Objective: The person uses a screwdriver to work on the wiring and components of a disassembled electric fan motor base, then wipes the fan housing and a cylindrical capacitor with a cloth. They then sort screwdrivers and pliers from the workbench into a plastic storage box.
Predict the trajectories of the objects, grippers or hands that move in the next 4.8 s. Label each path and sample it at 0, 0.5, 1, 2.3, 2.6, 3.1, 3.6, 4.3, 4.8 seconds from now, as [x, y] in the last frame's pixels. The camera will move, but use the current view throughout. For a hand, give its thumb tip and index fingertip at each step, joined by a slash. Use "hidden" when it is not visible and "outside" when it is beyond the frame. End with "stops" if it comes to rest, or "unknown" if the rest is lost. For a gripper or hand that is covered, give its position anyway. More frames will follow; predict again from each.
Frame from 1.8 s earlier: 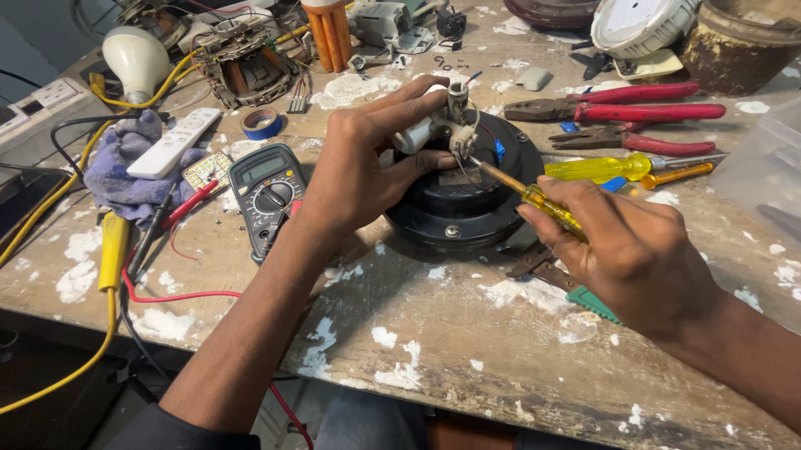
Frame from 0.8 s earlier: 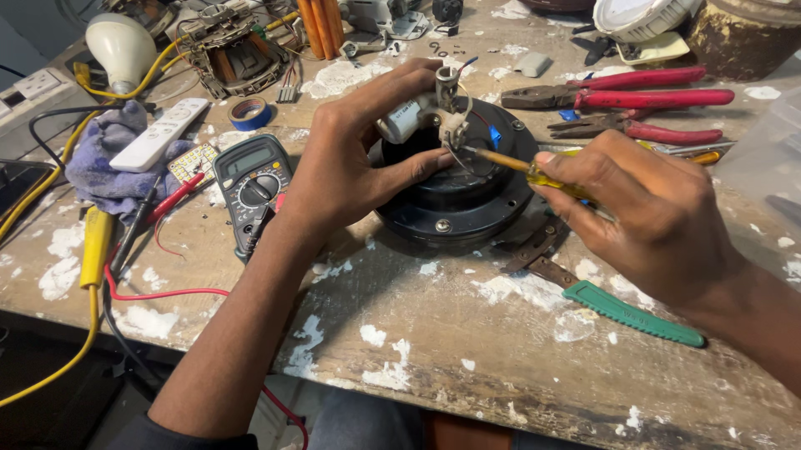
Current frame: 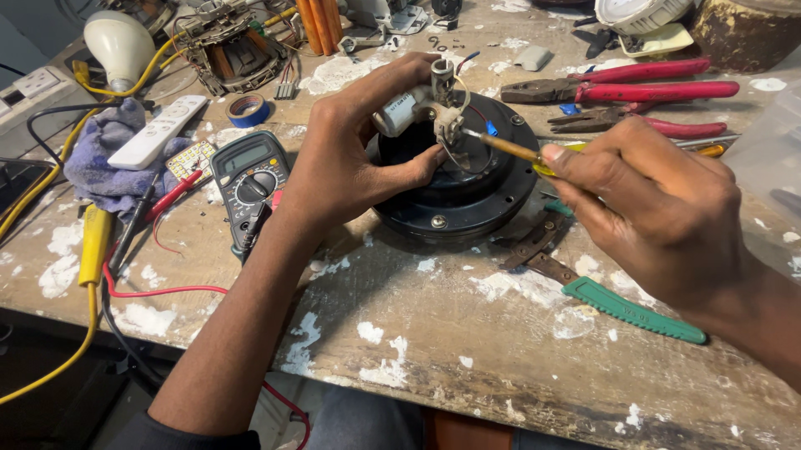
yellow-handled screwdriver: [538, 159] [536, 166] [536, 167] [533, 173] [534, 166] [540, 168] [534, 176] stops
right hand: [552, 182]/[559, 166] [548, 189]/[544, 166] [550, 190]/[535, 168] [537, 198]/[538, 168] [567, 182]/[542, 159] [539, 186]/[541, 164] [536, 210]/[554, 173] [539, 195]/[547, 170] [537, 209]/[545, 165]

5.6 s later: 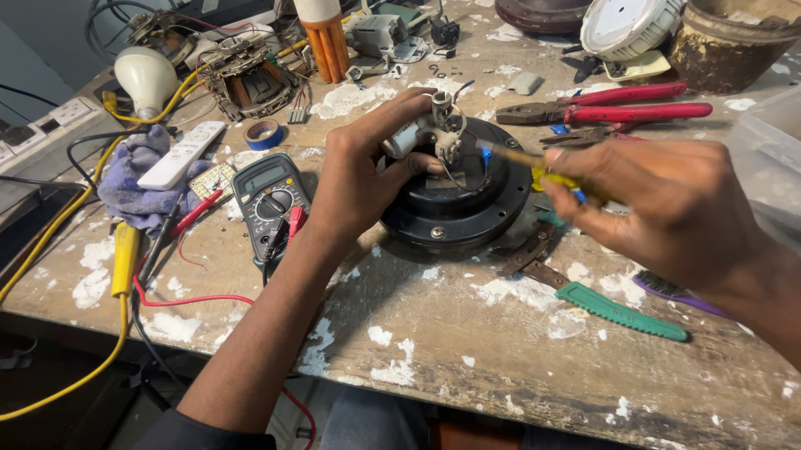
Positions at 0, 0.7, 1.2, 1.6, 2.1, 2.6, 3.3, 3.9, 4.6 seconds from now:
yellow-handled screwdriver: [543, 167] [524, 178] [523, 179] [520, 180] [521, 184] [531, 161] [513, 169] [512, 174] [509, 179]
right hand: [554, 198]/[562, 173] [533, 208]/[535, 179] [555, 204]/[517, 171] [527, 215]/[516, 181] [516, 196]/[513, 189] [538, 187]/[541, 162] [525, 199]/[522, 177] [547, 210]/[505, 170] [510, 196]/[511, 168]

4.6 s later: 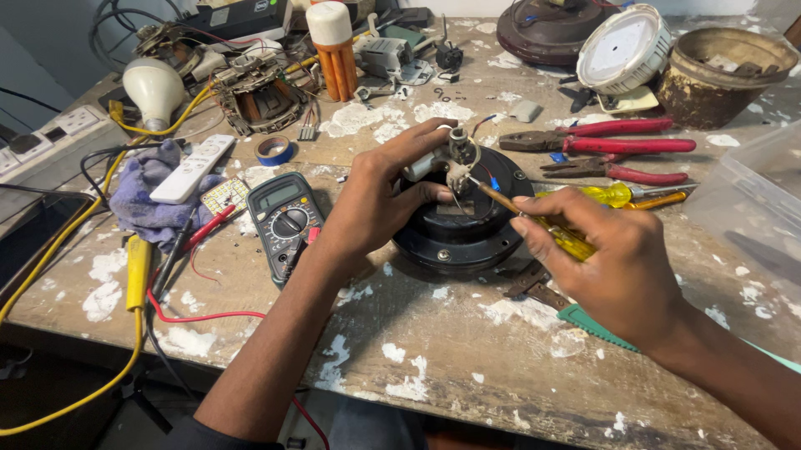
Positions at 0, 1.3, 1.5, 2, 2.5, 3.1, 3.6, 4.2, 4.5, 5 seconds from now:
yellow-handled screwdriver: [526, 216] [541, 169] [534, 166] [520, 127] [513, 96] [545, 198] [490, 259] [591, 240] [577, 239] hidden
left hand: [449, 197]/[447, 133] [407, 193]/[414, 117] [411, 198]/[405, 122] [416, 200]/[401, 125] [426, 191]/[398, 136] [422, 253]/[421, 148] [430, 285]/[434, 255] [434, 297]/[434, 281] [402, 296]/[399, 280] [241, 232]/[237, 222]
right hand: [527, 232]/[528, 206] [491, 263]/[515, 160] [496, 258]/[510, 158] [463, 220]/[470, 106] [507, 175]/[479, 58] [505, 210]/[545, 222] [481, 281]/[474, 244] [593, 262]/[600, 227] [581, 250]/[584, 211] [431, 233]/[434, 204]

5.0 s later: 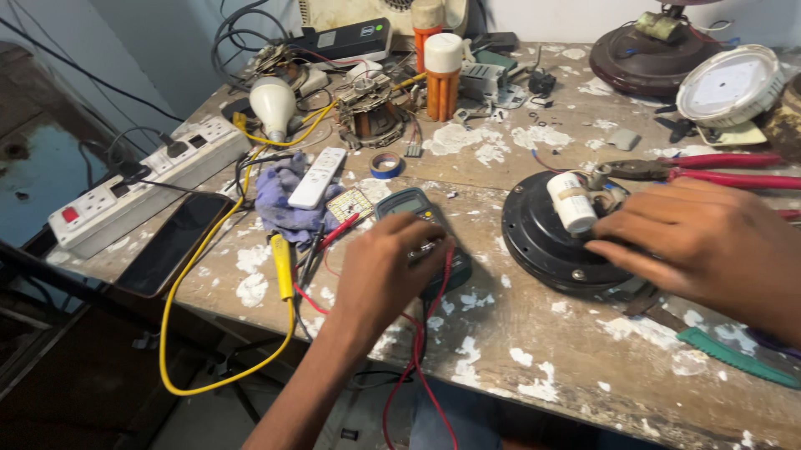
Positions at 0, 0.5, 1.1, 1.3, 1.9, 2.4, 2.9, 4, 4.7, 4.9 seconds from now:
purple dotted cloth: [290, 206] [301, 200] [279, 202] [261, 189] [509, 136] [718, 150] [686, 234] outside [651, 236] [645, 228]
left hand: [446, 247]/[441, 238] [267, 197]/[267, 187] [239, 177]/[231, 168] [218, 154]/[211, 144] [478, 165]/[502, 154] [589, 144]/[601, 154] [758, 151]/[702, 118] [775, 166]/[785, 134] [617, 215]/[611, 157] [616, 182]/[607, 162]
right hand: [605, 258]/[606, 233] [454, 282]/[455, 262] [443, 275]/[443, 254] [445, 275]/[447, 254] [535, 188]/[548, 69] outside [800, 196]/[732, 174] outside [640, 284]/[624, 245] [645, 269]/[622, 223]

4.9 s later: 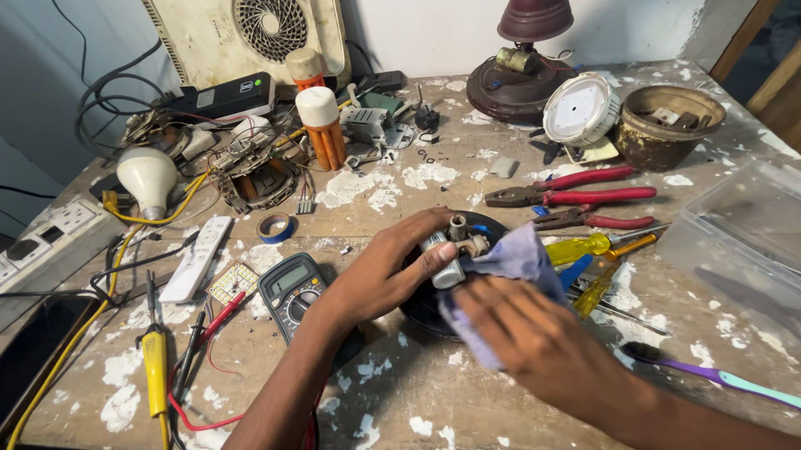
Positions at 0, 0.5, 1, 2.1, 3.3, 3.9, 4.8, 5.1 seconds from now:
purple dotted cloth: [507, 275] [481, 311] [484, 319] [540, 328] [551, 283] [542, 284] [566, 291] [546, 297]
left hand: [449, 252]/[451, 222] [441, 238]/[450, 219] [446, 245]/[450, 220] [437, 239]/[458, 221] [496, 320]/[400, 216] [494, 338]/[390, 209] [496, 317]/[382, 208] [482, 321]/[406, 199]
right hand: [497, 331]/[465, 290] [479, 383]/[442, 334] [483, 383]/[436, 341] [532, 321]/[525, 254] [554, 293]/[542, 266] [543, 310]/[515, 255] [543, 361]/[523, 285] [541, 281]/[513, 238]

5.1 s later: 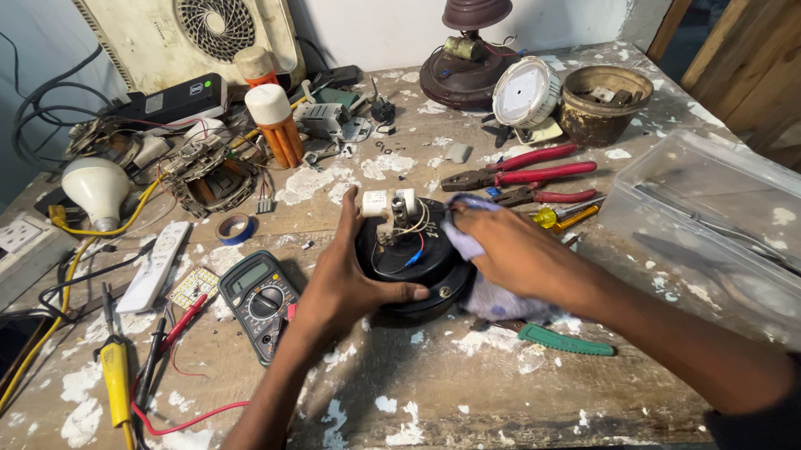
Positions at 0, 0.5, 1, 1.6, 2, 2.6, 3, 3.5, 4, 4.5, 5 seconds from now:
black fan motor with capacitor: [413, 256] [412, 254] [402, 256] [401, 264] [400, 267] [406, 260] [405, 264] [412, 259] [415, 266] [418, 263] [414, 258]
purple dotted cloth: [491, 269] [508, 261] [470, 246] [452, 256] [460, 273] [439, 271] [481, 300] [474, 291] [498, 299] [486, 287] [432, 316]
left hand: [426, 295]/[350, 187] [435, 295]/[376, 218] [425, 298]/[367, 213] [413, 307]/[370, 212] [410, 312]/[371, 211] [399, 311]/[371, 208] [394, 312]/[372, 208] [409, 312]/[352, 225] [411, 308]/[372, 232] [400, 306]/[364, 220] [377, 282]/[363, 228]
right hand: [484, 255]/[457, 216] [496, 314]/[469, 261] [458, 255]/[436, 231] [452, 321]/[423, 255] [461, 264]/[436, 237] [458, 318]/[409, 264] [468, 269]/[444, 220] [502, 340]/[466, 273] [500, 269]/[466, 232] [473, 345]/[451, 290] [387, 370]/[367, 322]

